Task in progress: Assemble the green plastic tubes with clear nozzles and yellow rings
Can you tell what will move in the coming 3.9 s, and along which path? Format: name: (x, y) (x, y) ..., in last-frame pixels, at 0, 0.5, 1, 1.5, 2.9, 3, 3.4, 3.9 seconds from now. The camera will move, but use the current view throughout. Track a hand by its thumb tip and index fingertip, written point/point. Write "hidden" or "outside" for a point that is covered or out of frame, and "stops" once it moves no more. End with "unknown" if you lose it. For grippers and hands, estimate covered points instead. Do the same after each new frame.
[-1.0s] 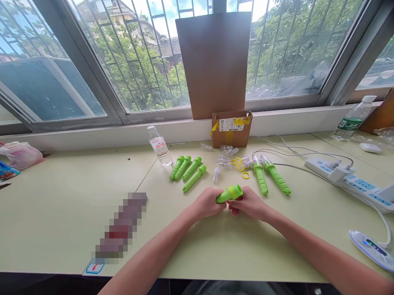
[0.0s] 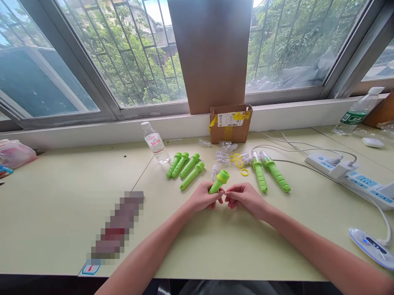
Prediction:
green plastic tube with yellow ring: (217, 185) (221, 191) (225, 194) (223, 191) (219, 189) (218, 187) (217, 187) (220, 189)
left hand: (225, 193)/(225, 197) (221, 200)/(221, 202) (222, 201)/(220, 203) (222, 200)/(220, 202) (222, 200)/(223, 202) (223, 199)/(223, 200) (223, 199)/(224, 200) (224, 203)/(223, 202)
right hand: (225, 193)/(223, 198) (224, 198)/(224, 203) (227, 199)/(228, 204) (224, 198)/(225, 204) (224, 197)/(223, 202) (224, 196)/(222, 202) (224, 196)/(221, 201) (223, 198)/(224, 205)

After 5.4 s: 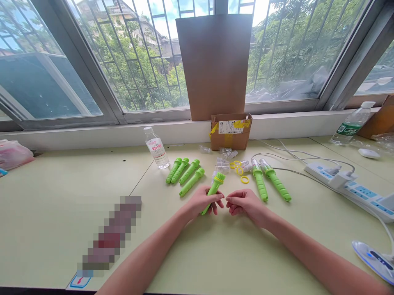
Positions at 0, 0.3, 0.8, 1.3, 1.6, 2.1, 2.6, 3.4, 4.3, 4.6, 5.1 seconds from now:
green plastic tube with yellow ring: (212, 192) (212, 190) (209, 189) (206, 190) (210, 189) (214, 191) (209, 186) (207, 185) (214, 189) stops
clear nozzle with white base: (215, 176) (215, 176) (215, 176) (215, 176) (215, 176) (215, 176) hidden hidden (215, 177) (216, 176) (227, 181)
left hand: (225, 197)/(224, 200) (227, 194)/(220, 201) (223, 190)/(216, 197) (216, 193)/(217, 190) (223, 193)/(214, 198) (218, 194)/(212, 199) (212, 188)/(209, 182) (210, 187)/(207, 179) (210, 197)/(216, 172) (213, 197)/(221, 181) (218, 195)/(219, 185)
right hand: (227, 199)/(225, 202) (228, 197)/(226, 201) (228, 195)/(225, 200) (228, 196)/(226, 201) (227, 197)/(234, 204) (229, 198)/(237, 204) (232, 190)/(230, 179) (235, 184)/(238, 170) (234, 188)/(232, 175) (233, 188)/(230, 176) (232, 192)/(226, 179)

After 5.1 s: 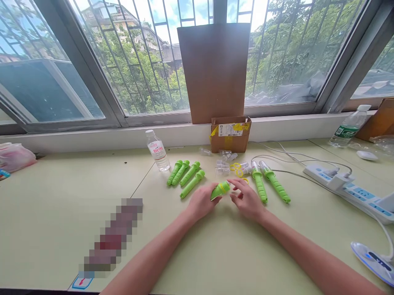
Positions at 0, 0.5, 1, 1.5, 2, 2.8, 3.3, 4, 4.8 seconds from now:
clear nozzle with white base: (227, 183) (234, 186) (234, 189) (237, 194) (237, 198) (239, 193) stops
left hand: (218, 196)/(219, 186) (216, 195)/(216, 189) (215, 196)/(216, 190) (216, 199)/(219, 193) (214, 198)/(218, 194) (207, 178)/(203, 179) (207, 180)/(203, 176) (211, 184)/(204, 186) (212, 186)/(211, 191)
right hand: (232, 194)/(227, 181) (234, 190)/(231, 179) (236, 187)/(232, 185) (235, 195)/(230, 192) (228, 203)/(224, 192) (232, 196)/(227, 187) (232, 195)/(231, 187) stops

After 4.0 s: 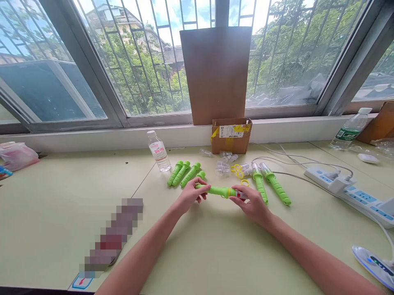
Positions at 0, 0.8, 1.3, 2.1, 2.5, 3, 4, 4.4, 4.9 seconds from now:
green plastic tube with yellow ring: (216, 190) (217, 192) (217, 193) (201, 202) (200, 202) (199, 202) (201, 204) stops
clear nozzle with white base: (241, 194) (242, 194) (240, 197) (226, 196) (221, 195) (221, 193) (224, 199) (224, 201) (226, 203)
clear plastic cap: hidden hidden hidden (220, 167) (220, 167) (221, 167) (228, 200) (227, 201) (230, 204)
left hand: (212, 185)/(205, 187) (213, 187)/(212, 192) (215, 191)/(210, 193) (224, 202)/(222, 193) (220, 198)/(214, 196) (219, 198)/(215, 195) (220, 204)/(217, 199) (218, 207)/(218, 200) (217, 212)/(224, 195)
right hand: (232, 197)/(232, 190) (232, 198)/(232, 190) (231, 201)/(229, 192) (230, 202)/(226, 184) (231, 189)/(227, 178) (228, 176)/(219, 168) (239, 200)/(225, 193) (237, 202)/(222, 196) (229, 206)/(223, 197)

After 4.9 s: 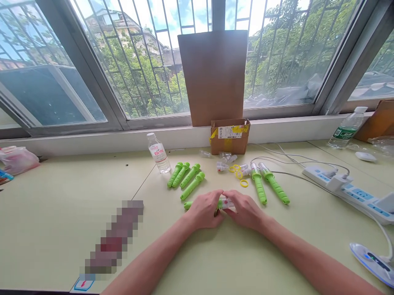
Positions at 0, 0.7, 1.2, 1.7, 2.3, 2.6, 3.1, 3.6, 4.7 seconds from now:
green plastic tube with yellow ring: (204, 205) (208, 204) (210, 203) (215, 195) stops
clear nozzle with white base: (226, 203) (228, 208) (233, 207) (234, 200) (236, 201) stops
clear plastic cap: (230, 204) (232, 209) (235, 208) (236, 201) (238, 202) stops
left hand: (217, 212)/(224, 195) (227, 217)/(213, 208) (233, 229)/(218, 208) (225, 205)/(216, 191) (205, 180)/(204, 184) (207, 182)/(206, 183) (210, 185)/(209, 184) (211, 185)/(208, 188) (214, 188)/(211, 189)

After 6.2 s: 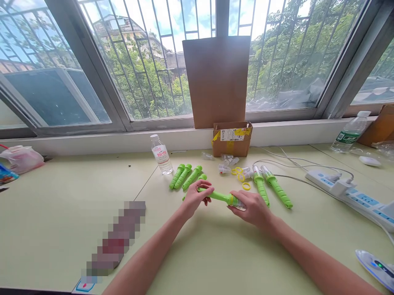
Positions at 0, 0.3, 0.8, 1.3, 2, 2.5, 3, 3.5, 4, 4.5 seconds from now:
green plastic tube with yellow ring: (217, 196) (217, 196) (217, 197) (217, 197) (216, 197) (216, 199) (217, 199) (218, 200) (217, 203) (219, 207)
left hand: (214, 188)/(212, 187) (216, 192)/(212, 187) (217, 191)/(212, 192) (216, 191)/(212, 194) (213, 187)/(211, 191) (215, 193)/(211, 197) (216, 191)/(213, 198) (219, 198)/(214, 200) (219, 199)/(217, 203) (221, 208)/(218, 217)

